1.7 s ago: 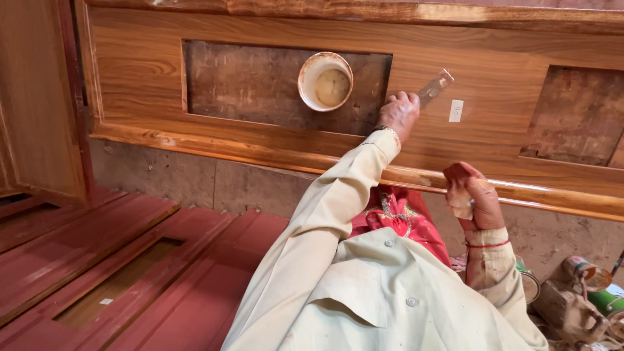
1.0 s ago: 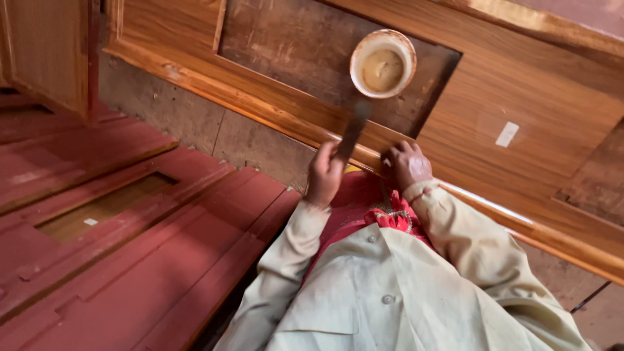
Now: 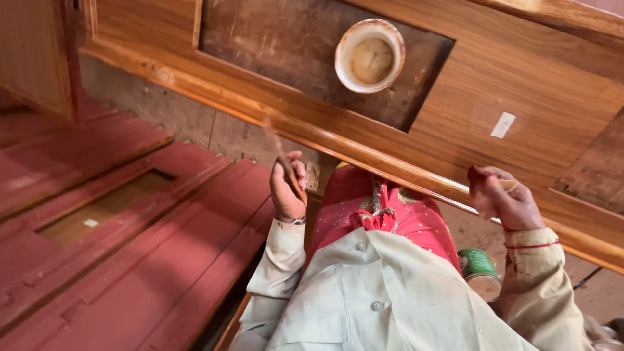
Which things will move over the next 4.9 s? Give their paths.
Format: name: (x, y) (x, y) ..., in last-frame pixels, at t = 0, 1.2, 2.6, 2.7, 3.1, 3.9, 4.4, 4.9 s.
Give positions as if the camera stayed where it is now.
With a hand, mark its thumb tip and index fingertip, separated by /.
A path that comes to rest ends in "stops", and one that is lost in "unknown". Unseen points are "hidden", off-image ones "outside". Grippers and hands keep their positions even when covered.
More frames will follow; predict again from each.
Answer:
white stained plastic cup: (371, 57) (367, 57) (257, 156) (254, 159) (246, 170) (245, 161) (244, 167) (209, 202)
flat metal scraper: (284, 163) (306, 63) (217, 182) (214, 186) (209, 200) (202, 195) (212, 195) (194, 222)
stained polishing rag: (483, 190) (461, 173) (417, 160) (391, 150) (381, 143) (456, 159) (431, 177) (332, 109)
left hand: (279, 165)/(294, 154) (332, 77)/(316, 70) (248, 189)/(237, 183) (246, 191)/(235, 184) (240, 201)/(231, 197) (233, 199)/(224, 194) (240, 195)/(231, 193) (220, 218)/(209, 214)
right hand: (490, 178)/(479, 173) (461, 183)/(462, 167) (430, 171)/(410, 164) (399, 158)/(385, 148) (390, 157)/(375, 148) (449, 163)/(448, 155) (433, 176)/(429, 166) (332, 108)/(328, 99)

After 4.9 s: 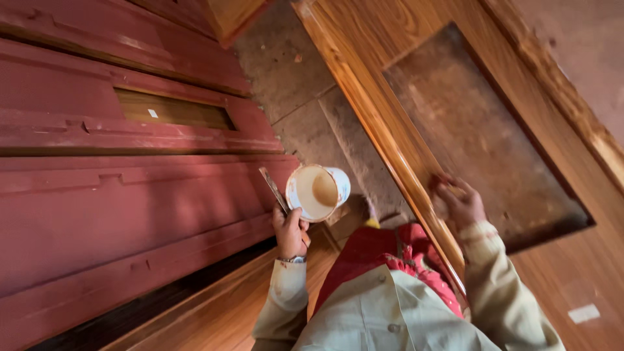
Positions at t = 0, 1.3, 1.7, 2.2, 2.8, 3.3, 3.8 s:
white stained plastic cup: (317, 193) (314, 91) (357, 38) (400, 41) (392, 63) (387, 65) (400, 87)
flat metal scraper: (276, 194) (278, 78) (325, 17) (357, 28) (404, 45) (409, 42) (428, 62)
stained polishing rag: (440, 191) (422, 181) (456, 191) (454, 148) (421, 104) (398, 73) (419, 114)
left hand: (298, 206)/(292, 197) (293, 98)/(291, 85) (335, 39)/(335, 29) (381, 33)/(384, 20) (380, 55)/(400, 37) (383, 52)/(401, 39) (398, 69)/(421, 58)
right hand: (442, 191)/(441, 181) (423, 178)/(430, 167) (467, 187)/(475, 182) (452, 153)/(472, 140) (393, 95)/(396, 89) (388, 86)/(391, 71) (411, 124)/(429, 114)

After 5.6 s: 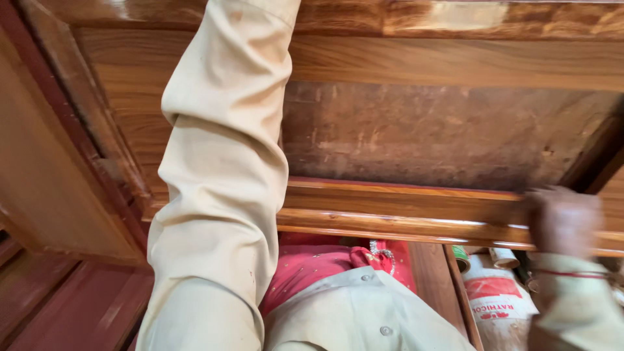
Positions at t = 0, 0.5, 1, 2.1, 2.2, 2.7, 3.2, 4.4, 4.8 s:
right hand: (522, 195)/(519, 196) (520, 199)/(512, 191) (319, 195)/(314, 186) (465, 193)/(458, 187) (412, 189)/(407, 177) (544, 189)/(543, 186) (538, 188)/(538, 185) (547, 191)/(544, 190) (333, 197)/(326, 184)

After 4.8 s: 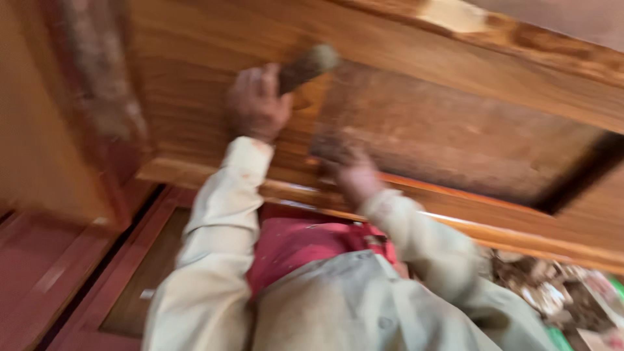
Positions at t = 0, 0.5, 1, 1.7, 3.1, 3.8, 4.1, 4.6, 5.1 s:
flat metal scraper: (305, 69) (314, 66) (319, 63) (319, 60) (304, 71) (307, 67) (308, 64) (307, 65) (303, 71)
stained polishing rag: hidden (325, 158) (326, 153) (328, 151) hidden (517, 204) (558, 191) (484, 194) (488, 200)
right hand: (338, 183)/(332, 168) (334, 166)/(324, 155) (320, 161)/(323, 161) (345, 173)/(331, 159) (495, 205)/(478, 194) (532, 214)/(529, 187) (560, 202)/(557, 189) (488, 199)/(485, 193) (482, 199)/(483, 191)

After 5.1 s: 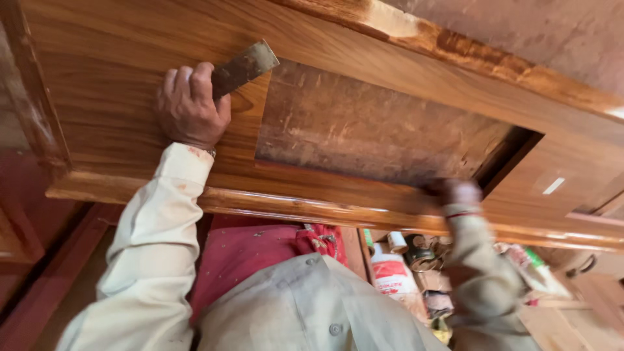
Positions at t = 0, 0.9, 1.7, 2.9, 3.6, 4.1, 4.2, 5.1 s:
flat metal scraper: (242, 69) (253, 65) (258, 65) (239, 59) (218, 53) (220, 56) (220, 57) (233, 39)
stained polishing rag: (431, 187) (360, 174) (276, 160) (278, 137) (257, 130) (262, 122) (265, 85) (316, 159)
left hand: (218, 88)/(206, 66) (228, 82)/(213, 60) (234, 87)/(216, 60) (221, 77)/(209, 56) (210, 74)/(199, 52) (212, 77)/(201, 53) (211, 76)/(201, 52) (222, 62)/(208, 39)
right hand: (426, 187)/(427, 179) (368, 176)/(362, 170) (281, 170)/(266, 162) (281, 133)/(283, 119) (260, 135)/(258, 116) (268, 122)/(263, 107) (268, 94)/(264, 79) (330, 167)/(326, 137)

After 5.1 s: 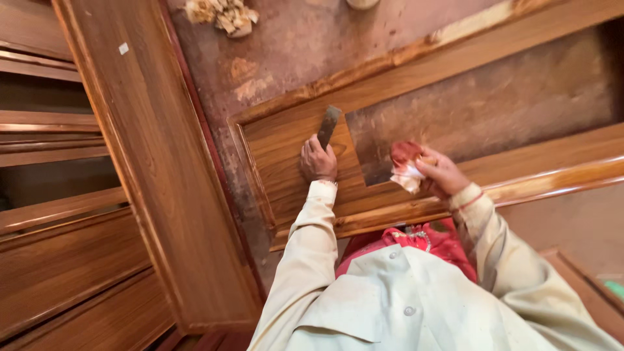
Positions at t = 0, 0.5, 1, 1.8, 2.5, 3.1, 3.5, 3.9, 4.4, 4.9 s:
flat metal scraper: (328, 128) (313, 126) (317, 128) (362, 136) (348, 143) (348, 146) (360, 142) (335, 156) (314, 132) (320, 141)
stained polishing rag: (406, 165) (429, 165) (418, 151) (393, 152) (413, 158) (407, 177) (405, 183) (437, 161) (353, 125) (361, 164)
left hand: (327, 142)/(316, 134) (319, 137)/(316, 138) (322, 139)/(317, 138) (384, 158)/(377, 149) (369, 161)/(365, 159) (374, 163)/(375, 162) (381, 159)/(377, 159) (347, 152)/(344, 152) (317, 144)/(307, 139) (321, 150)/(309, 142)
right hand: (417, 163)/(405, 147) (427, 171)/(433, 156) (428, 148)/(429, 140) (425, 169)/(422, 150) (439, 155)/(436, 141) (427, 170)/(421, 157) (411, 188)/(403, 166) (438, 153)/(431, 145) (356, 138)/(357, 132) (364, 172)/(360, 165)

